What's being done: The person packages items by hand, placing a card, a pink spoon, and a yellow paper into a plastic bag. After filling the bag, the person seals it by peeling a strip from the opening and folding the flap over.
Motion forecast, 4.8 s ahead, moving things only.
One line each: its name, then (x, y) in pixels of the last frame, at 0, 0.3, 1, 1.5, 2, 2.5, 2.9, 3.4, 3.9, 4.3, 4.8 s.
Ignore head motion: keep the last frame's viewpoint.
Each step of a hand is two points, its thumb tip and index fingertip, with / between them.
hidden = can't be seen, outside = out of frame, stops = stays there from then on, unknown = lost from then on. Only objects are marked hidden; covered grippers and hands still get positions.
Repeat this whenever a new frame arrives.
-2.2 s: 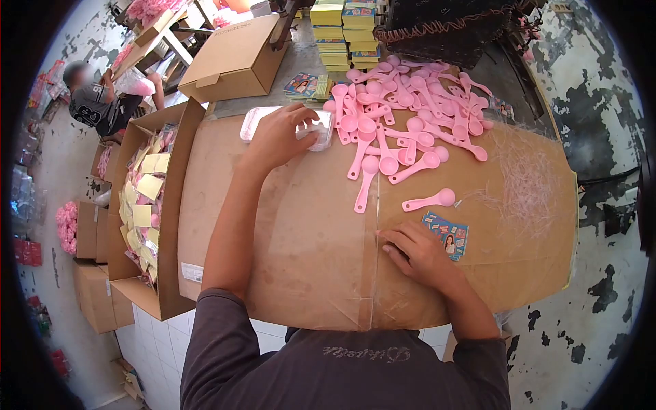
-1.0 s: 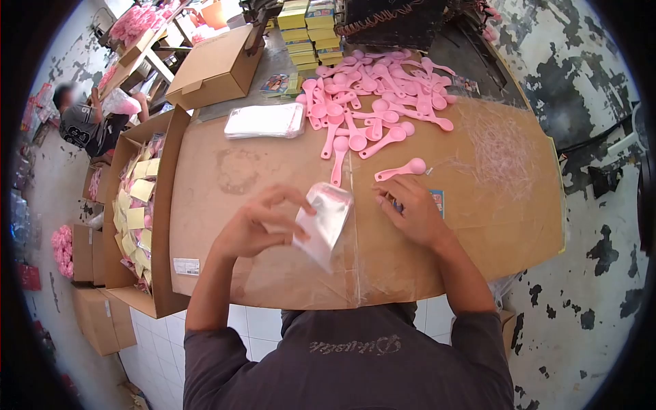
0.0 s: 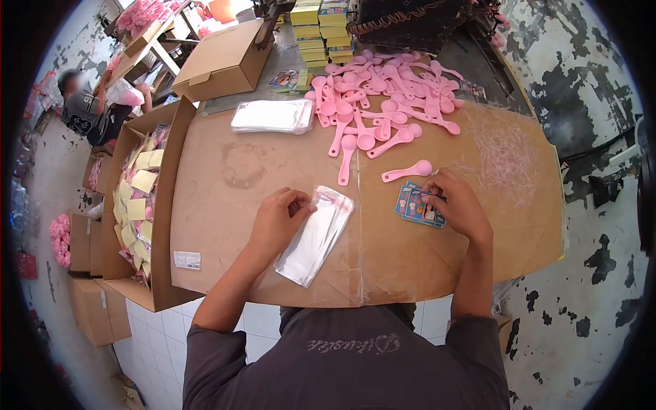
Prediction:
clear plastic bag: (312, 232) (313, 232) (322, 234) (331, 233) (331, 233) (333, 232) (332, 230) (338, 232) (340, 237) (337, 227) (340, 233)
blue picture card with yellow back: (424, 207) (424, 207) (420, 197) (417, 194) (374, 213) (373, 206) (373, 196) (370, 218) (342, 238) (338, 228) (340, 232)
pink plastic spoon: (408, 171) (408, 171) (408, 171) (408, 171) (408, 171) (408, 171) (408, 171) (408, 171) (408, 171) (390, 170) (384, 175)
left hand: (311, 209)/(305, 201) (310, 211)/(307, 204) (321, 218)/(323, 208) (343, 215)/(345, 191) (348, 223)/(352, 192) (343, 215)/(343, 181) (342, 213)/(340, 180) (345, 223)/(346, 186) (347, 226)/(351, 193) (341, 213)/(342, 185) (344, 220)/(345, 191)
right hand: (426, 202)/(431, 192) (428, 199)/(431, 192) (424, 187)/(422, 179) (422, 180)/(422, 174) (373, 204)/(372, 197) (386, 195)/(386, 187) (391, 189)/(389, 183) (382, 208)/(380, 198) (365, 220)/(365, 215) (389, 180)/(381, 167) (405, 163)/(407, 138)

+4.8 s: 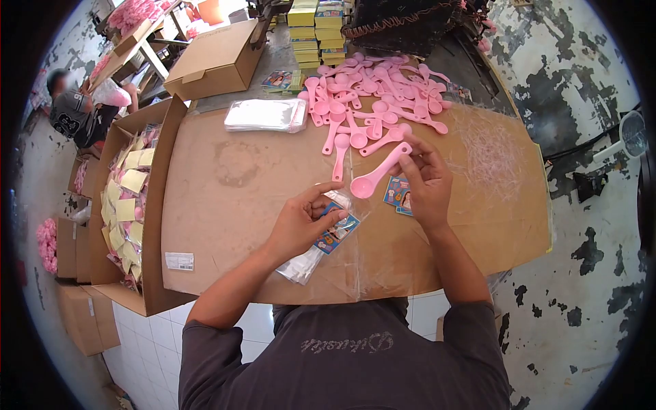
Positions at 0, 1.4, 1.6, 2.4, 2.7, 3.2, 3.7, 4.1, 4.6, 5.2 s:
clear plastic bag: (337, 228) (336, 237) (336, 241) (370, 245) (366, 258) (350, 239) (358, 224) (367, 217) stops
blue picture card with yellow back: (335, 229) (334, 243) (331, 253) (371, 254) (365, 266) (349, 246) (359, 231) (367, 223) stops
pink plastic spoon: (379, 171) (332, 245) (327, 248) (381, 226) (380, 232) (360, 221) (361, 207) (367, 198) stops
left hand: (341, 215)/(341, 186) (345, 214)/(352, 196) (348, 219)/(355, 202) (379, 223)/(384, 190) (374, 222)/(374, 192) (360, 215)/(363, 197) (354, 202)/(360, 198) (351, 200)/(356, 193) (345, 200)/(350, 192) (341, 205)/(349, 197)
right hand: (401, 158)/(402, 135) (370, 216)/(357, 211) (367, 207)/(358, 199) (390, 194)/(388, 179) (380, 200)/(381, 188) (453, 177)/(450, 180) (446, 173)/(445, 154) (373, 200)/(367, 189) (380, 199)/(373, 193) (385, 200)/(377, 196)

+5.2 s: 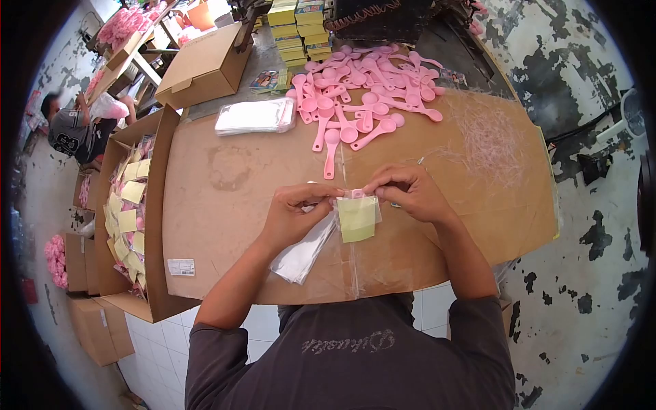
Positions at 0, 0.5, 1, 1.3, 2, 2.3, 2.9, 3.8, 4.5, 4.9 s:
small stack of clear plastic bags: (305, 248) (305, 248) (305, 248) (305, 248) (341, 209) (314, 220) stops
clear plastic bag: (358, 215) (357, 215) (266, 212) (132, 202) hidden hidden hidden hidden hidden hidden
blue picture card with yellow back: (357, 218) (357, 218) (270, 214) (131, 200) hidden hidden hidden hidden hidden hidden
pink plastic spoon: (357, 196) (357, 193) (281, 220) hidden hidden hidden hidden hidden hidden hidden
pink plastic spoon: (330, 153) (330, 153) (330, 153) (330, 153) (330, 153) (330, 153) (330, 153) (330, 153) (336, 145) (350, 164)
blue picture card with yellow back: (403, 191) (403, 191) (403, 191) (400, 191) (401, 183) (401, 188) (352, 217) (337, 201) (308, 204) (304, 204)
small stack of blue picture cards: (401, 197) (401, 197) (401, 197) (405, 194) (411, 193) (414, 196) (391, 198) stops
left hand: (331, 203)/(339, 194) (335, 199)/(337, 189) (242, 214)/(244, 207) (292, 250)/(257, 203) (329, 218)/(325, 172) (319, 188)/(318, 175) (295, 175)/(302, 163) (337, 203)/(342, 202) (320, 184)/(323, 185) (317, 182)/(323, 184)
right hand: (375, 194)/(367, 191) (368, 203)/(361, 178) (392, 197)/(388, 176) (415, 206)/(413, 167) (415, 189)/(413, 166) (418, 185)/(418, 176) (367, 211)/(359, 200) (354, 189)/(347, 175) (353, 157)/(352, 149) (374, 153)/(367, 150)

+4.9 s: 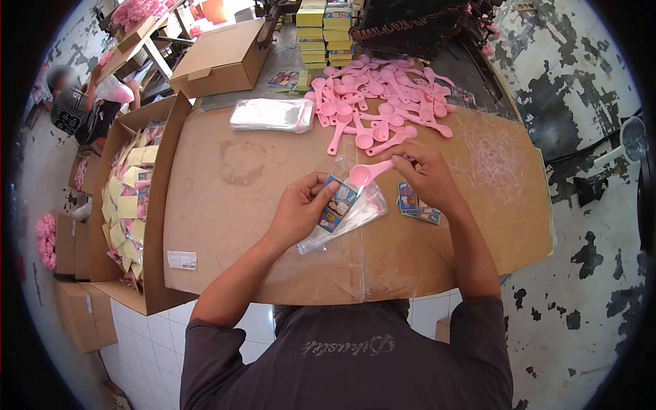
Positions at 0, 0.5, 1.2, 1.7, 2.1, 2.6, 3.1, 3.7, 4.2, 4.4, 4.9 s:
pink plastic spoon: (373, 170) (361, 213) (363, 241) (364, 268) (352, 266) (349, 247) (364, 248) (370, 241) (383, 235) stops
clear plastic bag: (336, 208) (347, 216) (358, 199) (368, 225) (362, 235) (351, 217) (362, 217) (364, 216) (369, 217) (368, 217) (368, 209)
blue picture card with yellow back: (335, 204) (343, 229) (356, 231) (368, 233) (363, 241) (350, 224) (361, 227) (364, 219) (369, 219) (368, 217) (368, 209)
left hand: (337, 184)/(341, 188) (353, 204)/(358, 201) (342, 201)/(352, 169) (367, 204)/(371, 181) (363, 212)/(365, 188) (346, 197)/(353, 183) (353, 198)/(359, 188) (349, 201)/(357, 193) (348, 202)/(357, 193) (350, 203)/(358, 193) (355, 211)/(354, 187)
right hand: (393, 162)/(387, 158) (372, 191)/(357, 164) (398, 180)/(392, 172) (392, 180)/(391, 168) (371, 199)/(377, 183) (504, 165)/(499, 157) (390, 211)/(384, 191) (383, 196)/(376, 191) (387, 200)/(382, 195) (382, 208)/(377, 190) (385, 197)/(380, 182)

